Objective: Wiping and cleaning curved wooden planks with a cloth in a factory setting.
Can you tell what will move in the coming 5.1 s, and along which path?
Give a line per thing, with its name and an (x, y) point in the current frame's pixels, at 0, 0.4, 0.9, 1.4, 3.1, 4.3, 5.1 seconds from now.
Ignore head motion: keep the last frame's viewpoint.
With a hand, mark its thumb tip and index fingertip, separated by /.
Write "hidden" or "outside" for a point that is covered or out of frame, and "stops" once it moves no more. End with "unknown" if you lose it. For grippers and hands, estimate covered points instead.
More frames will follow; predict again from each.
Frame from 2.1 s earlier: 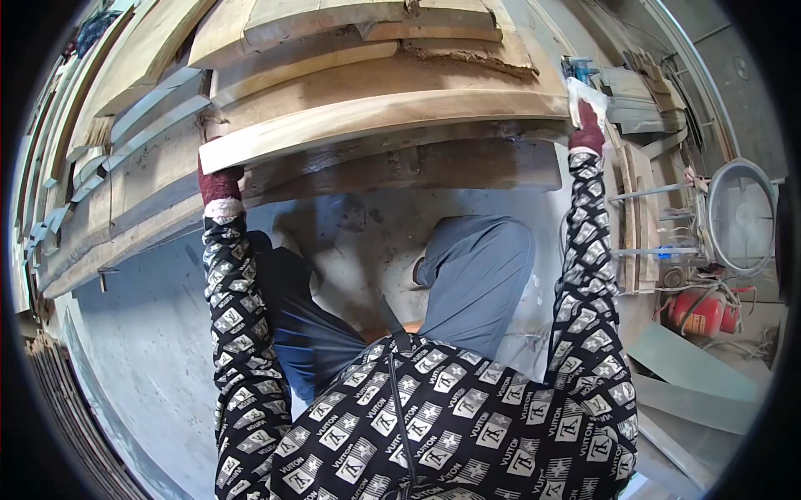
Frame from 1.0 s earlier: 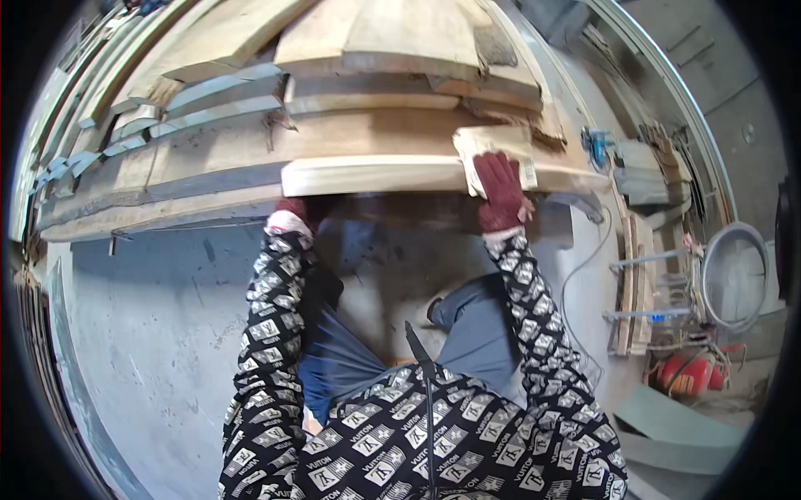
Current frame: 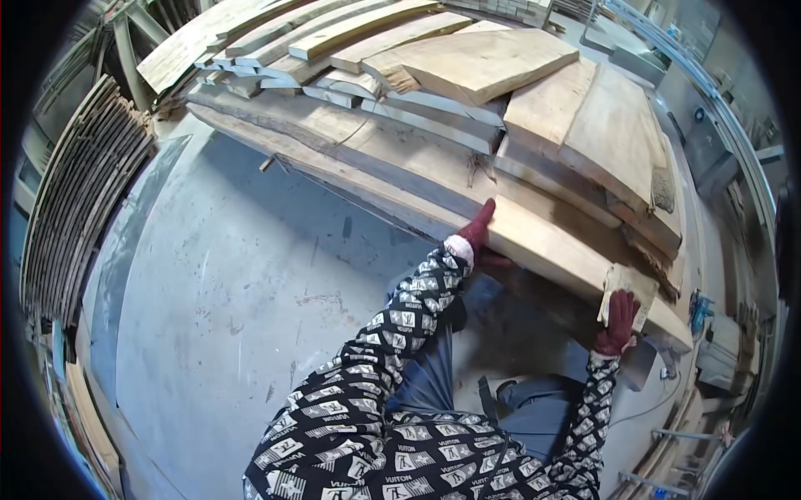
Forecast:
long pale wooden plank: (588, 269) (593, 269) (597, 269) (590, 272) (555, 258) (573, 265) (589, 267)
folded sandpaper sheet: (628, 290) (651, 293) (565, 240) (505, 210) (615, 271) (523, 219) (529, 229)
left hand: (509, 222)/(502, 211) (482, 209)/(486, 207) (473, 214)/(469, 213) (477, 207)/(467, 208) (434, 173)/(438, 145) (451, 218)/(448, 192) (478, 190)/(479, 212)
right hand: (600, 323)/(617, 293) (644, 301)/(649, 286) (552, 264)/(550, 244) (500, 231)/(501, 220) (608, 289)/(610, 271) (516, 251)/(516, 228) (526, 257)/(524, 240)

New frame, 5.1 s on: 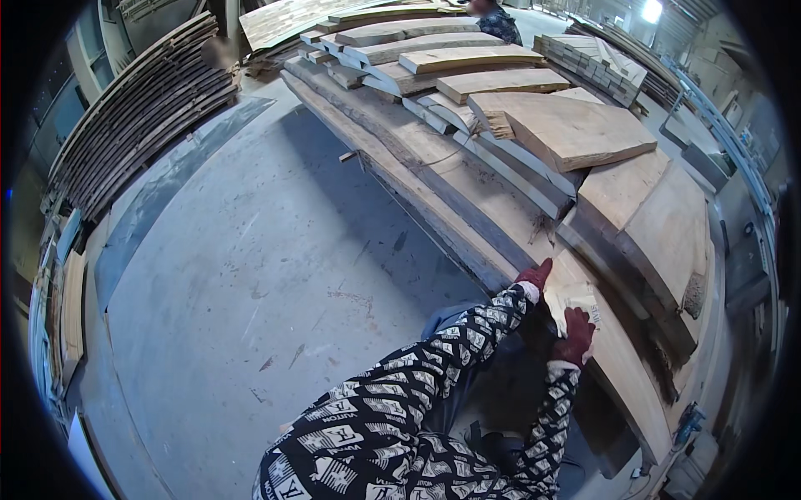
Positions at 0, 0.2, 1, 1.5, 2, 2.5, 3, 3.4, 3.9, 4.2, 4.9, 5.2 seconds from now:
long pale wooden plank: (613, 356) (610, 339) (619, 353) (615, 351) (617, 345) (617, 353) (614, 352) (612, 351) (611, 364) (605, 355) (604, 348) (609, 354)
folded sandpaper sheet: (577, 306) (600, 350) (614, 369) (563, 296) (654, 402) (605, 340) (591, 309) (649, 398) (586, 321) (652, 412) (646, 384) (608, 325)
left hand: (547, 258)/(539, 277) (545, 257)/(535, 276) (558, 274)/(550, 283) (555, 269)/(541, 280) (555, 268)/(541, 282) (553, 267)/(542, 278) (547, 266)/(531, 275) (542, 265)/(529, 271) (545, 277)/(545, 263) (541, 261)/(534, 251) (532, 257)/(533, 255) (532, 249)/(535, 256)
right hand: (565, 329)/(570, 314) (597, 366)/(601, 353) (608, 383)/(612, 370) (567, 323)/(570, 309) (639, 413)/(646, 406) (597, 372)/(604, 348) (581, 327)/(589, 313) (631, 410)/(643, 398) (581, 339)/(584, 326) (636, 426)/(647, 414) (632, 404)/(639, 392) (598, 338)/(602, 334)

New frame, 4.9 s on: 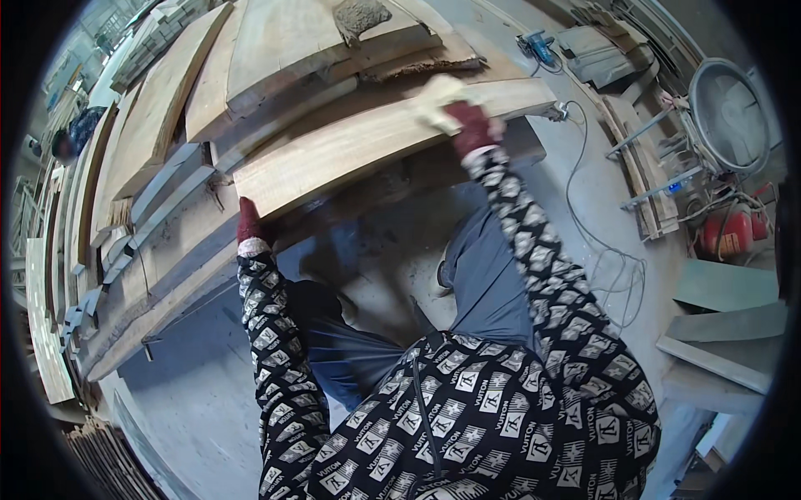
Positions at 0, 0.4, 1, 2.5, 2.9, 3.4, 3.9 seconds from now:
long pale wooden plank: (386, 135) (397, 129) (394, 131) (408, 126) (399, 127) (425, 133) (396, 113)
folded sandpaper sheet: (442, 100) (339, 139) (482, 85) (359, 126) (435, 104) (311, 162) (424, 83)
left hand: (250, 204)/(256, 197) (244, 202)/(258, 194) (261, 206)/(251, 196) (267, 189)/(273, 188) (267, 193)/(261, 191) (290, 188)/(284, 186) (258, 179)/(267, 176)
right hand: (459, 123)/(448, 111) (349, 155)/(347, 148) (481, 103)/(479, 95) (365, 146)/(357, 134) (444, 131)/(434, 119) (321, 185)/(314, 183) (430, 102)/(428, 85)

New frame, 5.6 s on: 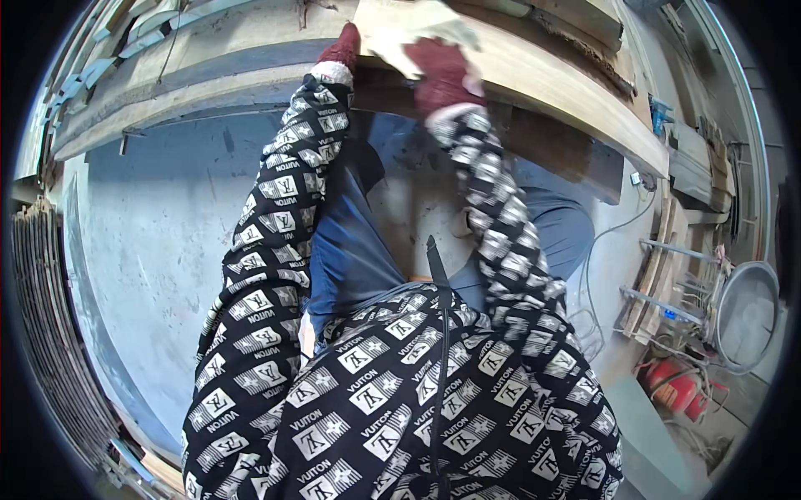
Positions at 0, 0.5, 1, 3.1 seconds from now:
folded sandpaper sheet: (423, 31) (483, 32) (610, 103) (572, 82)
left hand: (351, 12)/(374, 23) (343, 11)/(371, 23) outside/(405, 12) (345, 46)/(345, 42)
right hand: (427, 63)/(418, 43) (486, 60)/(476, 45) (626, 137)/(630, 119) (538, 101)/(539, 84)

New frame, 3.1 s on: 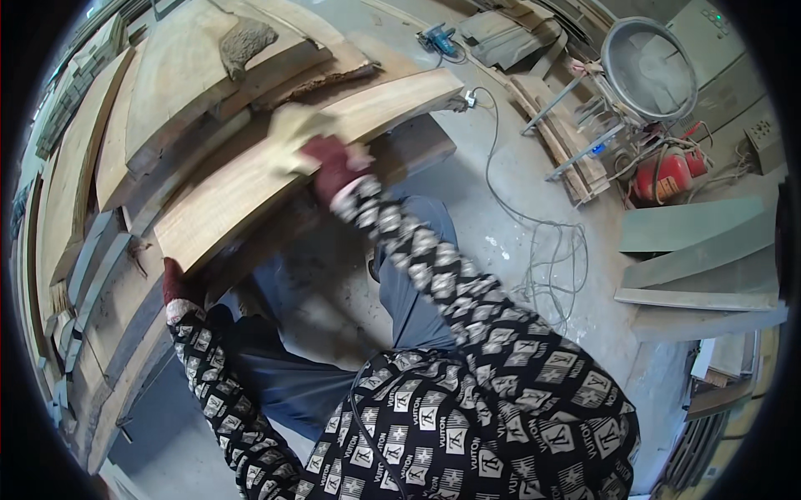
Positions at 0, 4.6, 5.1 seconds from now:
folded sandpaper sheet: (298, 135) (372, 103) (203, 211)
right hand: (294, 176)/(282, 166) (377, 129)/(368, 115) (217, 227)/(204, 222)

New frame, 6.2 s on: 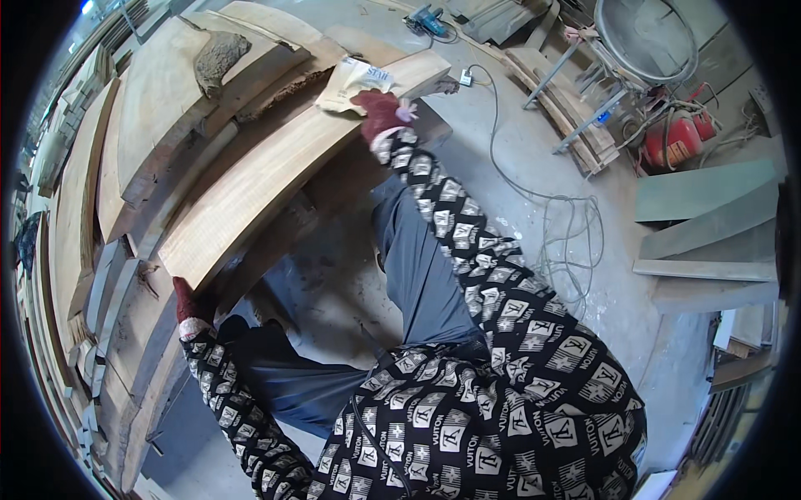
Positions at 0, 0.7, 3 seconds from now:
long pale wooden plank: (285, 156) (311, 175) (427, 82)
folded sandpaper sheet: (353, 85) (354, 192) (469, 116)
left hand: (176, 277)/(195, 267) (252, 318)/(253, 298) (438, 151)/(413, 141)
right hand: (364, 112)/(356, 100) (361, 202)/(357, 194) (466, 111)/(461, 107)

